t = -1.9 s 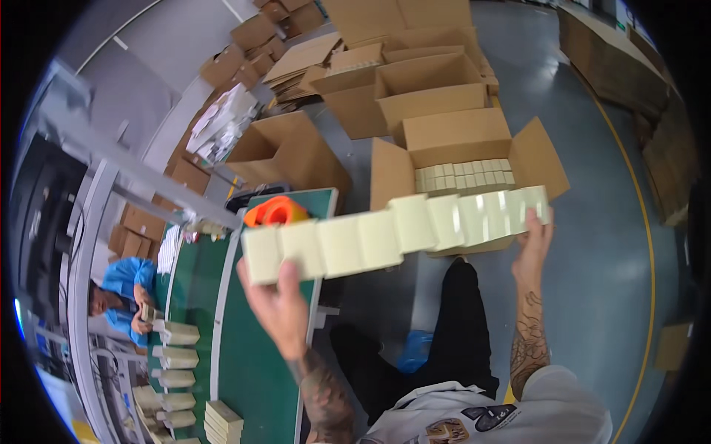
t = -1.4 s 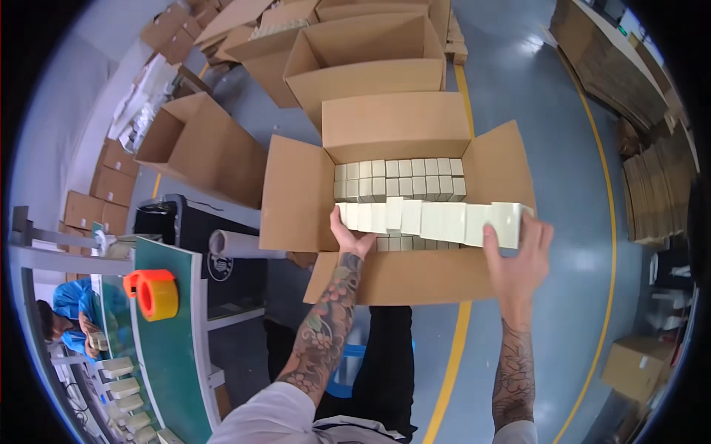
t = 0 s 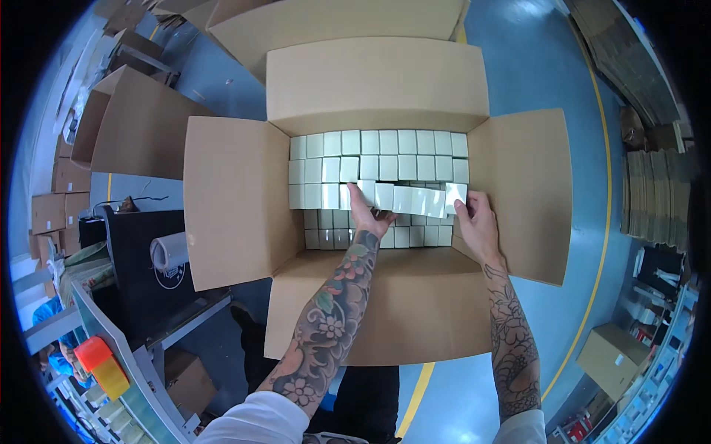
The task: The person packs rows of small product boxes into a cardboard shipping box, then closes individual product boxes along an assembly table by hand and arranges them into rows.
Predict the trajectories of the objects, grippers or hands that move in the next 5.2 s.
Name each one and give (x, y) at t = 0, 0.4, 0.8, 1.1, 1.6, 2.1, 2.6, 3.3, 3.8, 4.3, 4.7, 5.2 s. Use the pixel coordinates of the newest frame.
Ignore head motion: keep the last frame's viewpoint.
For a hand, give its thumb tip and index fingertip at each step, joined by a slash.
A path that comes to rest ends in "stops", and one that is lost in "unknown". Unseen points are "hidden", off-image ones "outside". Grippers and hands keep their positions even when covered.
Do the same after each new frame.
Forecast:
cream product box: (102, 411) (102, 411) (102, 411) (102, 411) (102, 411) (102, 411) (87, 373) outside outside outside outside outside
cream product box: (109, 425) (109, 425) (109, 425) (109, 425) (109, 425) (109, 425) (109, 425) (109, 425) (109, 425) (109, 425) (109, 425) (90, 380)
left hand: (347, 184)/(370, 189) (356, 183)/(373, 197) (369, 180)/(378, 182) (375, 273)/(377, 263) outside/(161, 443) (175, 442)/(175, 439) (175, 443)/(174, 439) (153, 431)/(147, 422) (151, 431)/(149, 423) (153, 429)/(149, 422) outside outside
right hand: (456, 204)/(464, 199) (447, 201)/(466, 180) (448, 207)/(456, 169) (472, 186)/(470, 158) (278, 232)/(298, 199) (100, 359)/(79, 335) (86, 331)/(69, 305) (149, 418)/(140, 409) (144, 419)/(144, 417) (147, 425)/(150, 423) (117, 389)/(106, 386) (101, 360)/(83, 339)

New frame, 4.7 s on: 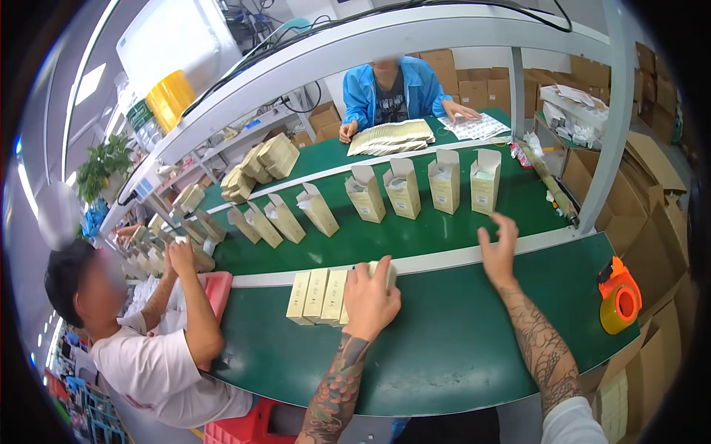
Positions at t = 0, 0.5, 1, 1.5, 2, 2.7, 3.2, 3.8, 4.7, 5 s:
cream product box: (380, 286) (361, 297) (334, 297) stops
cream product box: (484, 183) (490, 185) (431, 273) (432, 299) (435, 300) (364, 289) (358, 292) stops
cream product box: (444, 183) (444, 183) (444, 183) (444, 183) (444, 183) (444, 183) (458, 236) (436, 302) (432, 305) (436, 310)
left hand: (392, 288)/(385, 260) (363, 292)/(354, 266) (423, 286)/(404, 264) (429, 282)/(418, 267) (431, 282)/(414, 263) (375, 287)/(366, 263) (399, 283)/(380, 256) (436, 293)/(429, 268) (428, 287)/(414, 265) (435, 293)/(420, 269)
right hand: (484, 231)/(493, 214) (487, 202)/(507, 180) (434, 284)/(446, 240) (440, 263)/(436, 262) (438, 265)/(433, 266) (476, 192)/(501, 173) (459, 244)/(486, 217) (451, 267)/(454, 249) (438, 271)/(437, 267) (444, 274)/(442, 272)

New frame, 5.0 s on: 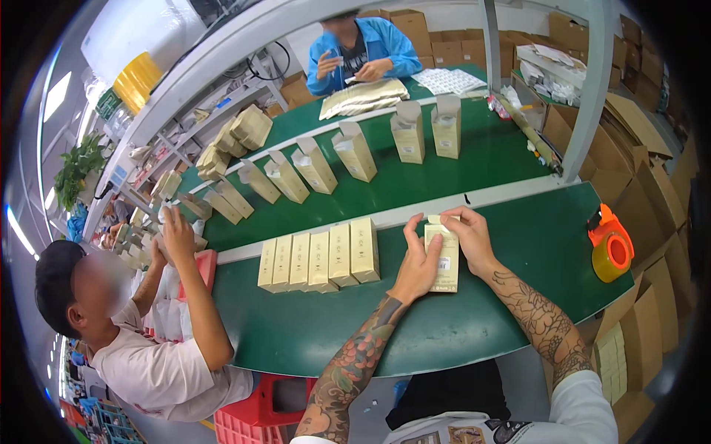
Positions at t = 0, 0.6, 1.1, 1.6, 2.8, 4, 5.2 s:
cream product box: (441, 255) (431, 259) (387, 246) (349, 254) stops
cream product box: (447, 128) (447, 128) (447, 128) (470, 168) (416, 265) (420, 265) (357, 253)
cream product box: (408, 133) (408, 133) (408, 133) (408, 133) (408, 133) (408, 133) (430, 209)
left hand: (438, 239)/(418, 217) (426, 237)/(418, 229) (385, 236)/(387, 216) (379, 226)/(365, 203) (442, 244)/(410, 224) (421, 246)/(398, 228) (431, 234)/(405, 207)
right hand: (444, 219)/(441, 218) (432, 225)/(432, 223) (458, 134)/(487, 115) (470, 175)/(485, 156) (432, 227)/(427, 223) (409, 224)/(415, 226) (435, 216)/(435, 196)

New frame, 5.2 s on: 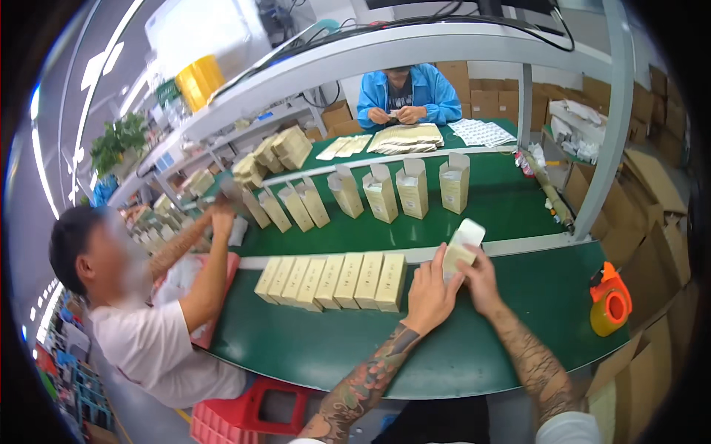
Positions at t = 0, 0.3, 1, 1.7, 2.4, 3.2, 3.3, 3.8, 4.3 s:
cream product box: (461, 251) (462, 286) (459, 293) (432, 272) (403, 284) (409, 280) stops
cream product box: (454, 184) (454, 184) (454, 184) (454, 184) (496, 195) (456, 299) (454, 300) (463, 304) (457, 268)
left hand: (457, 273)/(438, 246) (456, 269)/(449, 253) (454, 272)/(440, 257) (439, 277)/(433, 255) (407, 269)/(401, 253) (462, 288)/(452, 265) (460, 288)/(449, 266) (468, 294)/(452, 269) (457, 287)/(459, 262)
right hand: (462, 258)/(464, 241) (467, 263)/(466, 247) (464, 263)/(457, 258) (466, 249)/(469, 240) (488, 203)/(511, 193) (472, 271)/(473, 256) (471, 271)/(469, 260) (480, 275)/(477, 271) (463, 262)/(466, 255)

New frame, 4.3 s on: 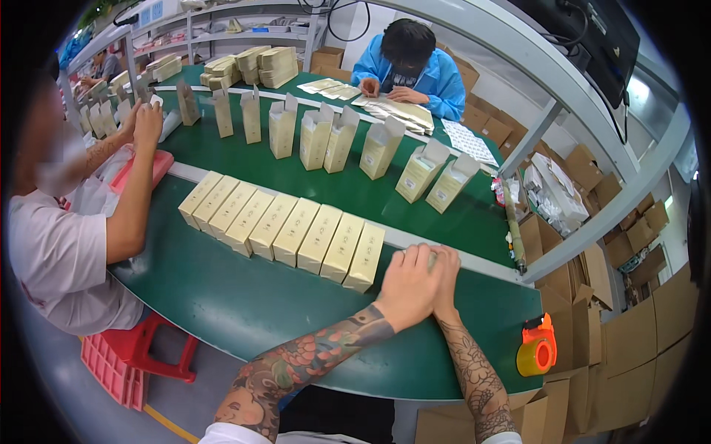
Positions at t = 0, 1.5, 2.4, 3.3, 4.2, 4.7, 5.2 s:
cream product box: (429, 266) hidden (383, 260) stops
cream product box: (451, 183) (429, 313) (440, 278) (408, 262) stops
cream product box: (420, 171) (420, 171) (420, 171) (455, 188) (449, 297) (436, 309) (437, 308)
left hand: (422, 284)/(433, 260) (426, 282)/(416, 260) (447, 323)/(459, 293) (413, 305)/(420, 283) (445, 292)/(431, 244) (438, 286)/(425, 253) (441, 286)/(435, 260)
right hand: (426, 260)/(431, 253) (436, 279)/(433, 274) (449, 261)/(450, 259) (456, 190)/(478, 193) (449, 283)/(466, 250) (458, 279)/(453, 270) (460, 272)/(453, 265)

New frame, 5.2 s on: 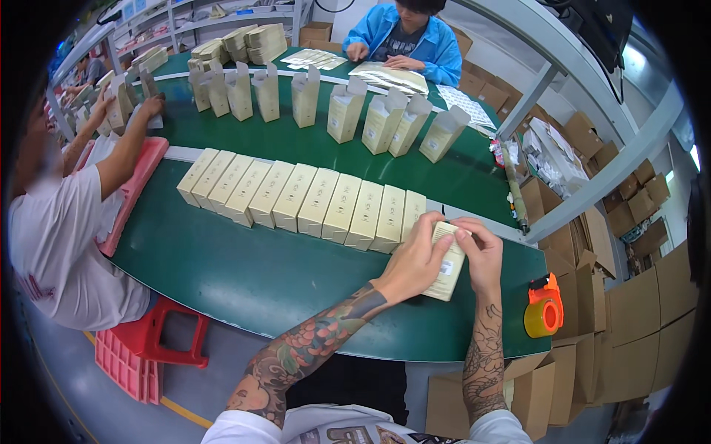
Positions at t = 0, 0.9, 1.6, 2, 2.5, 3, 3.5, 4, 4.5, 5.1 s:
cream product box: (444, 262) (440, 226) (419, 212) stops
cream product box: (443, 134) (467, 129) (450, 247) (444, 261) (436, 256) (472, 238) (445, 237) (433, 243) hidden hidden
cream product box: (410, 125) (410, 125) (410, 125) (410, 125) (410, 125) (410, 125) (410, 125) (460, 186) (418, 254) (403, 251)
left hand: (447, 240)/(439, 215) (421, 268)/(435, 243) (452, 249)/(443, 207) (456, 260)/(443, 218) (452, 246)/(437, 211) (396, 205)/(385, 187) (429, 277)/(445, 250) (425, 247)/(413, 208) (423, 244)/(417, 212) (406, 228)/(406, 203)
right hand: (466, 226)/(458, 220) (453, 136)/(489, 125) (455, 224)/(452, 212) (459, 226)/(458, 213) (456, 226)/(451, 219) (485, 207)/(485, 206) (453, 150)/(479, 141) (481, 188)/(503, 173) (444, 221)/(440, 212) (426, 222)/(425, 218)

